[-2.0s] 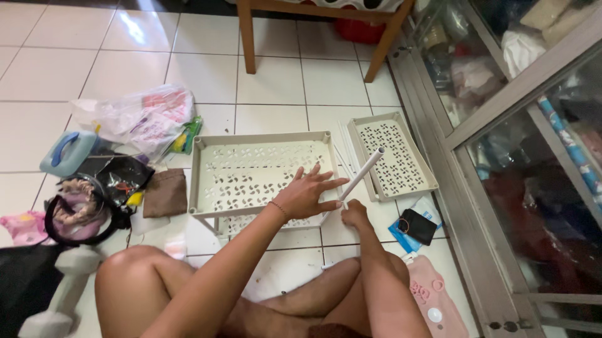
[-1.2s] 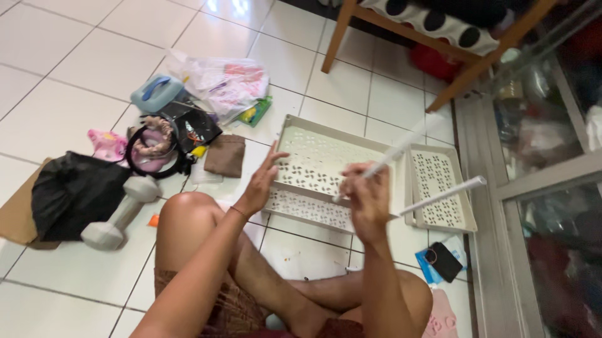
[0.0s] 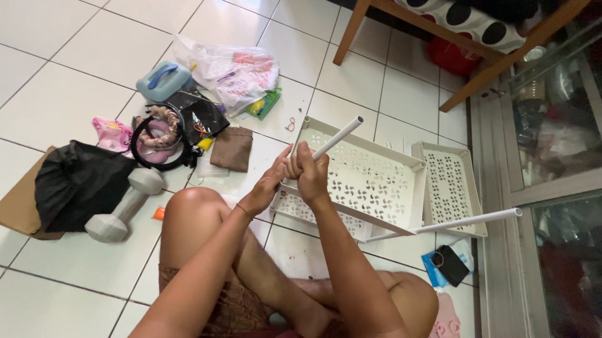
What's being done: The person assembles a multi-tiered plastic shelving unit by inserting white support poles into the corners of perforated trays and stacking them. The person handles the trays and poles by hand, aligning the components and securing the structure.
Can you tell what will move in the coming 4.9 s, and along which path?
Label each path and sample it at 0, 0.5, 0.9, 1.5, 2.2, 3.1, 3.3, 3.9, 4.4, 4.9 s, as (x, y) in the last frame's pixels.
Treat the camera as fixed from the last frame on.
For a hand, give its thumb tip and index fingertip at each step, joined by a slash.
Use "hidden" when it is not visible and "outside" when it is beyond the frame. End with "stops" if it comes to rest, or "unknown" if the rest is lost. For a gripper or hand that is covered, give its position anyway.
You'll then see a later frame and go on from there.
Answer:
white support pole: (326, 147) (317, 150) (291, 144) (308, 142) (309, 142) (344, 127) (359, 138) (346, 165) (328, 174) (306, 168)
left hand: (283, 163)/(292, 146) (283, 172)/(295, 161) (283, 175)/(293, 160) (286, 170)/(293, 171) (285, 169)/(294, 168) (287, 166)/(302, 167) (287, 169)/(302, 173) (292, 170)/(291, 153) (289, 177)/(297, 192) (283, 180)/(301, 189)
right hand: (306, 142)/(306, 168) (295, 147)/(296, 173) (281, 144)/(285, 169) (286, 145)/(295, 169) (288, 145)/(294, 170) (339, 136)/(317, 147) (345, 149)/(354, 140) (339, 151)/(336, 180) (312, 163)/(314, 189) (286, 166)/(292, 192)

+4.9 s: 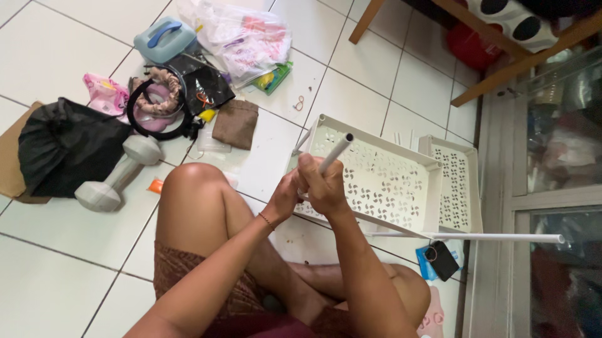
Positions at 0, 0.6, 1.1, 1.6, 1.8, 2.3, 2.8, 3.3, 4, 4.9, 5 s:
white two-tier perforated plastic rack: (372, 180) (368, 179) (390, 185) (402, 186) (399, 185) (394, 184) (381, 176) (358, 154) (389, 178) (357, 157) (354, 158)
white support pole: (494, 238) (494, 238) (494, 238) (502, 243) (498, 241) (488, 240) (444, 235) (311, 175) (328, 151) (297, 83) (297, 86)
white support pole: (327, 163) (326, 170) (322, 161) (335, 157) (339, 154) (344, 147) (341, 101) (499, 99) stops
white support pole: hidden hidden hidden hidden hidden hidden hidden (492, 205) (411, 177) (408, 197) (422, 197)
left hand: (295, 169)/(311, 180) (295, 168)/(310, 170) (305, 163)/(314, 152) (322, 154)/(314, 172) (317, 145)/(307, 165) (312, 129)/(310, 148) (309, 98)/(299, 105) (330, 163)/(328, 120) (331, 161)/(321, 173) (315, 123)/(301, 99) (312, 133)/(299, 107)
right hand: (306, 159)/(308, 187) (306, 161)/(303, 186) (504, 276)/(502, 268) (512, 232)/(487, 246) (505, 231)/(482, 247) (491, 223)/(462, 237) (438, 221)/(417, 225) (385, 234)/(400, 217) (392, 195)/(402, 185) (381, 215)/(393, 215) (386, 213)/(394, 215)

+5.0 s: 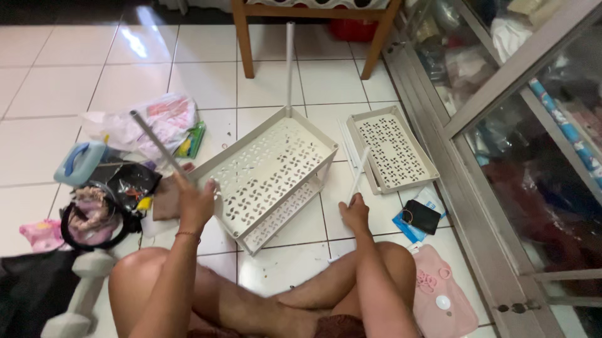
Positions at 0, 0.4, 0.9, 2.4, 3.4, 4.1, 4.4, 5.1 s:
white two-tier perforated plastic rack: (265, 178) (278, 183) (276, 186) (271, 207) (270, 189) (268, 190) (273, 190) (273, 186)
white support pole: (165, 152) (183, 142) (194, 132) (174, 128) (174, 128) (174, 128) (174, 128) (176, 111)
white support pole: (290, 68) (290, 68) (290, 68) (290, 68) (290, 68) (334, 113) (341, 115) (323, 115)
white support pole: (358, 175) (357, 172) (221, 191) (177, 224) (172, 194) stops
left hand: (210, 179)/(185, 165) (210, 182)/(200, 166) (209, 179)/(204, 162) (176, 199)/(202, 215) (150, 183)/(181, 199) (157, 184)/(184, 202) (160, 180)/(185, 203) (195, 108)/(196, 106)
right hand: (340, 205)/(350, 202) (339, 196)/(331, 190) (219, 203)/(214, 208) (213, 240)/(217, 223) (342, 185)/(343, 162) (342, 87)/(345, 112) (348, 89)/(351, 113) (338, 91)/(344, 114)

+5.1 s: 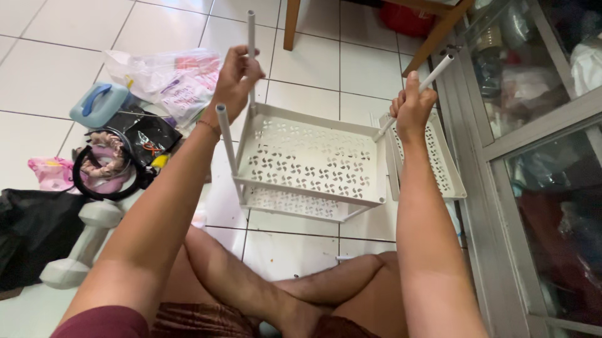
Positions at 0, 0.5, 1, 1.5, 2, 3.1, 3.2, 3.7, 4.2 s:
white two-tier perforated plastic rack: (310, 161) (307, 167) (312, 169) (314, 167) (328, 172) (313, 169) (314, 167) (313, 169) (313, 173)
white support pole: (252, 58) (246, 69) (243, 68) (236, 70) (255, 65) stops
white support pole: (414, 96) (411, 97) (426, 100) stops
white support pole: (228, 141) (228, 141) (228, 141) (228, 141) (248, 165) (226, 146) (227, 147) (230, 151) (231, 159)
white support pole: hidden hidden (382, 164) (376, 181) (398, 197) (450, 193) (449, 192) (436, 189) (435, 197)
left hand: (258, 60)/(255, 58) (240, 65)/(249, 84) (255, 65)/(243, 86) (259, 94)/(249, 106) (226, 155)/(255, 160) (228, 157)/(239, 174) (229, 158)/(239, 173) (234, 158)/(243, 175) (226, 149)/(240, 169)
right hand: (414, 72)/(413, 99) (404, 78)/(395, 104) (370, 193)/(378, 187) (372, 201)/(375, 192) (376, 205)/(385, 203) (421, 180)/(418, 206) (418, 181)/(415, 206) (407, 178)/(399, 202) (441, 170)/(423, 192)

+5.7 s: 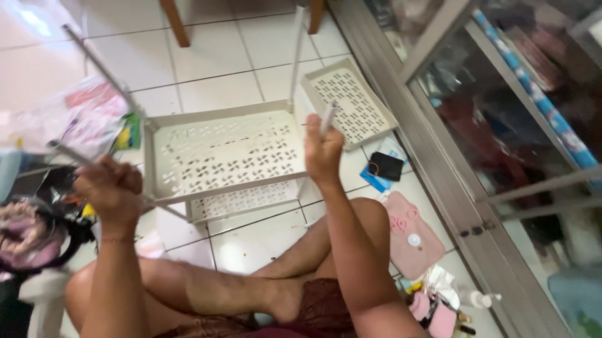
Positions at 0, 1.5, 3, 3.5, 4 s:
white two-tier perforated plastic rack: (230, 158) (246, 151) (229, 156) stops
white support pole: (99, 171) (110, 165) (128, 160) stops
white perforated plastic tray: (350, 103) (364, 105) (221, 54) (229, 49) outside
left hand: (68, 167)/(114, 183) (78, 161)/(112, 181) outside outside outside
right hand: (311, 119)/(309, 148) (363, 140)/(374, 142) (311, 38)/(344, 22) (327, 35)/(359, 0) outside

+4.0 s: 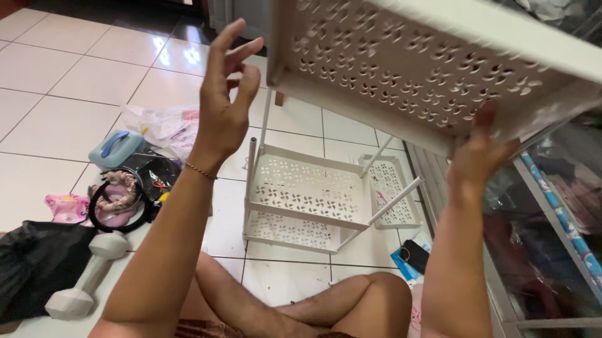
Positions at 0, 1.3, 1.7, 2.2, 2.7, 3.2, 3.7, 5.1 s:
white perforated plastic tray: (423, 70) (350, 110) (349, 113) (348, 114) (340, 112) (336, 115) (335, 123) (342, 126)
left hand: (254, 72)/(242, 29) (253, 93)/(262, 80) (252, 90)/(263, 84) (250, 92)/(262, 83) (247, 90)/(259, 80) (244, 92)/(258, 83) (245, 91)/(239, 115) (246, 110)/(255, 100)
right hand: (488, 109)/(509, 111) (446, 136)/(434, 104) (439, 139)/(427, 110) (440, 144)/(425, 113) (471, 147)/(433, 131) (455, 159)/(411, 157) (450, 159)/(407, 164) (452, 156)/(416, 173)

